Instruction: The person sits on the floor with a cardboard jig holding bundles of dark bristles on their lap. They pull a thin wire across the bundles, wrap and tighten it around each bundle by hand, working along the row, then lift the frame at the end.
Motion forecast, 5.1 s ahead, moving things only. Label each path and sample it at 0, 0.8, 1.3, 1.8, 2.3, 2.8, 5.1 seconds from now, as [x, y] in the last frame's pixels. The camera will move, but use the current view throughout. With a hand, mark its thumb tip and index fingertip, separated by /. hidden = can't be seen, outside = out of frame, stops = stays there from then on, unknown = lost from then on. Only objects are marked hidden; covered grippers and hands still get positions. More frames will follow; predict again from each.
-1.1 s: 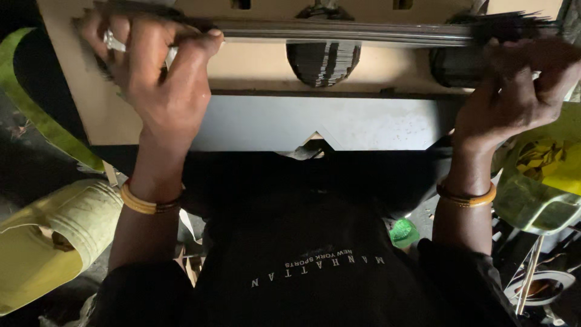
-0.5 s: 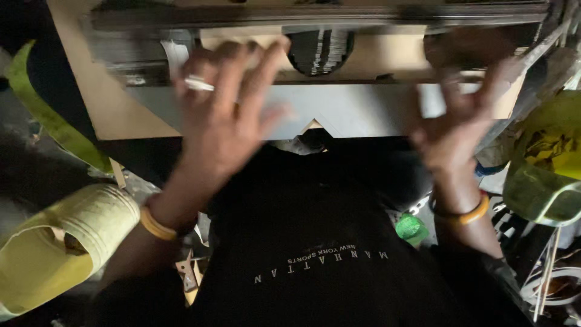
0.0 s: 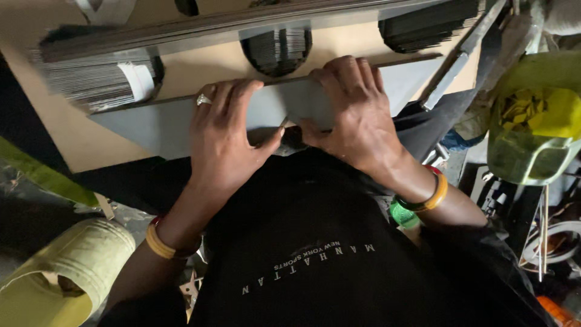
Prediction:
thin grey metal lamination strip: [283, 102] [293, 107] [203, 57] [178, 17] [212, 7] [233, 12] hidden
left hand: [278, 128]/[258, 84] [267, 120]/[274, 112] [57, 59]/[38, 63] [17, 37]/outside [45, 54]/[27, 40] [91, 40]/[82, 44] unknown
right hand: [307, 123]/[317, 75] [328, 114]/[350, 96] [351, 72]/[350, 68] [337, 35]/[332, 24] [349, 11]/outside [358, 2]/outside outside

